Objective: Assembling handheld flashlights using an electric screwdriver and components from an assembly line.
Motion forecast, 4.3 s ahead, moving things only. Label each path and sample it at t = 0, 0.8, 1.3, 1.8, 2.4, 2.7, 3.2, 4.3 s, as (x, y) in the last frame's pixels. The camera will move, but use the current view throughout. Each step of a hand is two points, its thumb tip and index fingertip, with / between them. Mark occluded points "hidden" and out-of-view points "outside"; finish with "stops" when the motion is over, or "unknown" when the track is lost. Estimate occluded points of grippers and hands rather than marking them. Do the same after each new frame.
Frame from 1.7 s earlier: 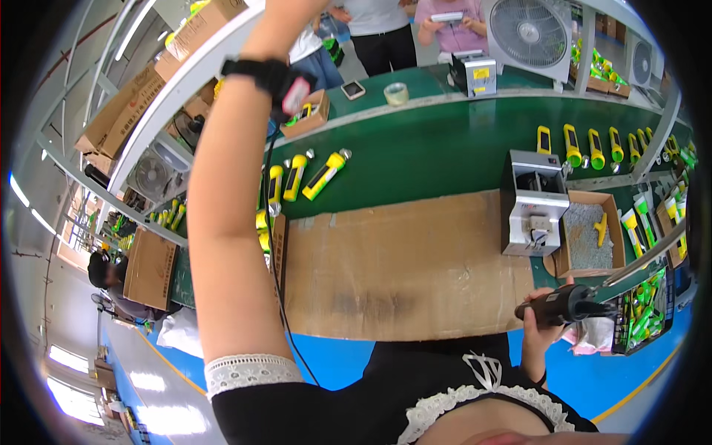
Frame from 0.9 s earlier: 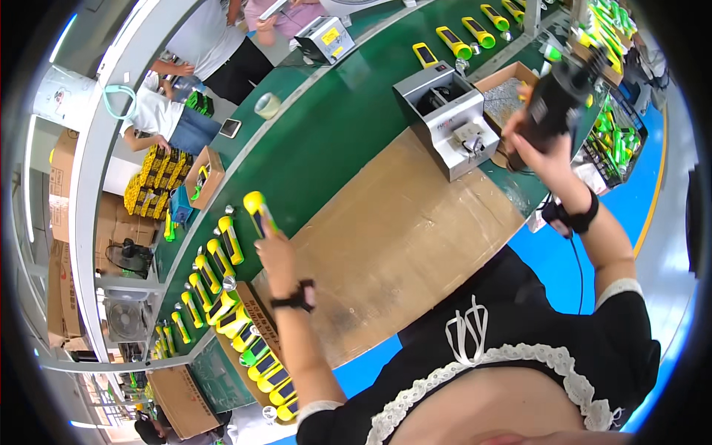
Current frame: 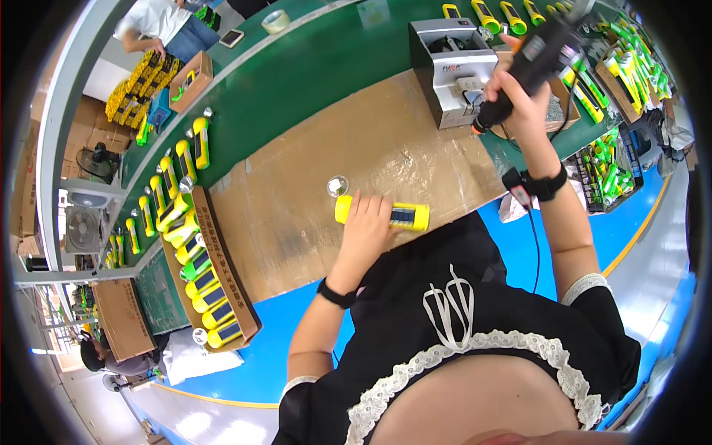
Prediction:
black electric screwdriver: (532, 69) (509, 155) (490, 151) (554, 99) (514, 56) (522, 141) (483, 126) (544, 78)
yellow solar flashlight: (383, 214) (398, 194) (399, 194) (399, 195) (400, 200) (402, 199) (403, 198) (396, 196)
left hand: (397, 225)/(397, 205) (419, 199)/(399, 180) (425, 198)/(402, 185) (423, 199)/(400, 184) (433, 195)/(423, 174) (434, 195)/(423, 174) (435, 194)/(424, 174) (437, 191)/(422, 167)
right hand: (498, 73)/(500, 39) (471, 160)/(488, 116) (447, 162)/(458, 130) (524, 92)/(542, 50) (486, 56)/(491, 26) (484, 143)/(495, 95) (446, 133)/(458, 99) (507, 71)/(526, 35)

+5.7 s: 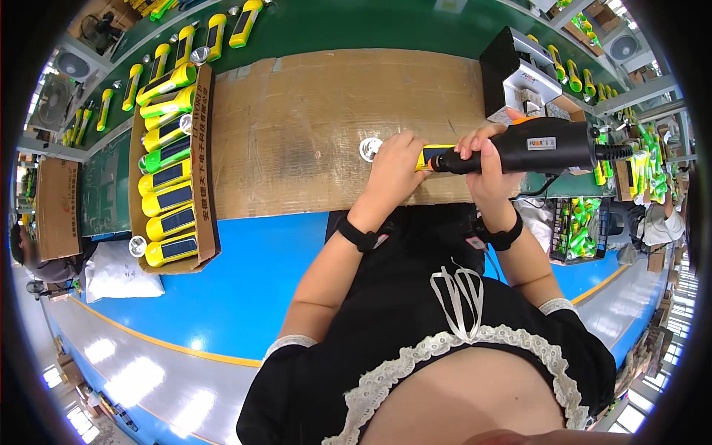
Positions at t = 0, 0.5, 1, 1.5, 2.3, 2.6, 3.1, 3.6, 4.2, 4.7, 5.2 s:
black electric screwdriver: (521, 148) (500, 141) (512, 157) (599, 105) (571, 134) (589, 120) (594, 108) (574, 107) (535, 132) (525, 130) (500, 117)
yellow solar flashlight: (423, 157) (422, 158) (431, 166) (442, 162) (440, 163) (439, 163) (440, 164) (440, 164) (436, 167) stops
right hand: (482, 142)/(504, 106) (447, 144)/(471, 111) (466, 155)/(490, 116) (581, 88)/(598, 80) (542, 124)/(562, 92) (568, 103)/(589, 88) (577, 88)/(593, 82) (563, 96)/(570, 74) (501, 128)/(518, 88) (491, 127)/(508, 90) (451, 127)/(465, 96)

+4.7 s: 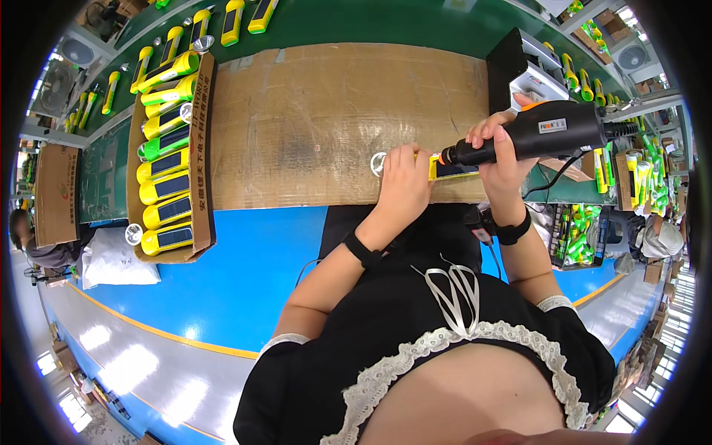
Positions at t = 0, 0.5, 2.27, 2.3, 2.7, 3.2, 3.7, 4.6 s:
black electric screwdriver: (530, 133) (504, 119) (573, 204) (573, 201) (603, 154) (601, 120) (590, 113) (558, 170)
yellow solar flashlight: (438, 166) (435, 163) (491, 14) stops
yellow solar flashlight: (264, 13) (264, 13) (276, 4) (273, 6) (327, 36) (394, 97) (451, 144) (449, 151)
yellow solar flashlight: (231, 22) (231, 22) (238, 19) (235, 21) (273, 50) (312, 99) (310, 105) (310, 105)
left hand: (429, 178)/(429, 152) (431, 177)/(428, 149) (268, 34)/(245, 35) (264, 36)/(243, 39) (303, 78)/(281, 72) (350, 157)/(360, 121) (439, 182)/(449, 155) (470, 177)/(461, 152)
right hand: (495, 128)/(514, 93) (454, 127)/(470, 96) (554, 188)/(577, 178) (553, 187)/(576, 177) (580, 131)/(598, 122) (577, 101)/(592, 92) (568, 103)/(579, 88) (521, 158)/(540, 138)

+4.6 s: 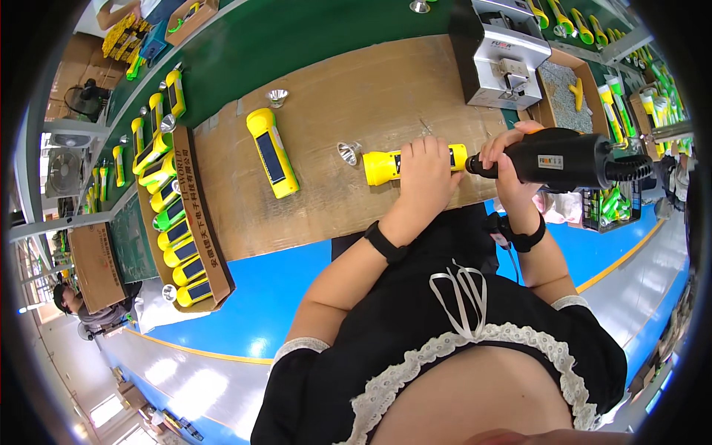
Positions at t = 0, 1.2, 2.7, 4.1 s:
black electric screwdriver: (545, 159) (598, 131) (606, 76) (483, 146)
yellow solar flashlight: (415, 162) (415, 184) (415, 185) (394, 183)
left hand: (459, 174)/(441, 151) (453, 183)/(446, 155) (433, 189)/(424, 151) (421, 180)/(407, 156)
right hand: (495, 156)/(516, 123) (569, 119)/(585, 76) (580, 54)/(600, 38) (428, 159)/(438, 115)

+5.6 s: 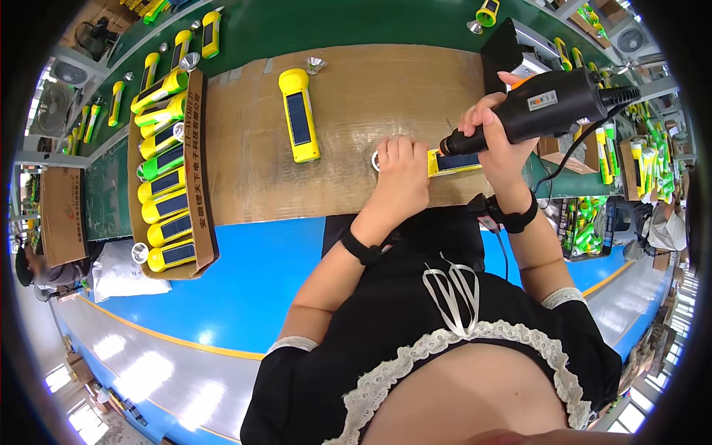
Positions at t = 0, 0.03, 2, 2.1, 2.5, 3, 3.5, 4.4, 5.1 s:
black electric screwdriver: (528, 111) (525, 110) (574, 204) (582, 197) (599, 99) (582, 137) (558, 132) (598, 105) (567, 119)
yellow solar flashlight: (436, 162) (436, 163) (457, 11) stops
yellow solar flashlight: (298, 116) (298, 116) (298, 116) (298, 116) (370, 169) (433, 133) (431, 137) (432, 139) hidden
left hand: (424, 176)/(426, 148) (422, 176)/(425, 148) (392, 63)/(379, 52) (339, 83)/(327, 73) (360, 184)/(362, 144) (436, 154)/(423, 130) stops
right hand: (477, 111)/(494, 73) (476, 111)/(493, 73) (550, 184)/(574, 170) (559, 173)/(583, 162) (575, 85)/(590, 76) (552, 121)/(570, 99) (527, 121)/(547, 101) (583, 88)/(604, 81) (539, 108)/(557, 81)

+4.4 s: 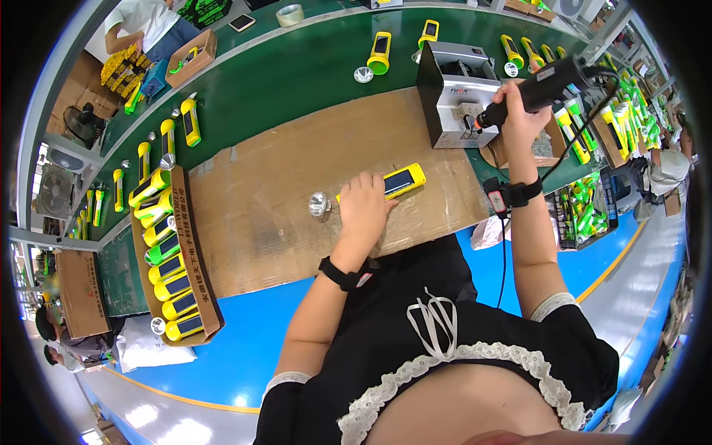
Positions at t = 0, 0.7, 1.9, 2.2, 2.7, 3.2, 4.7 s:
black electric screwdriver: (533, 92) (494, 127) (455, 113) (506, 125) (525, 84) (466, 160) (484, 175)
right hand: (510, 82)/(532, 62) (460, 129)/(474, 91) (423, 129)/(429, 105) (470, 120)/(494, 84) (501, 78)/(515, 53) (425, 164)/(444, 115) (433, 187)/(456, 135)

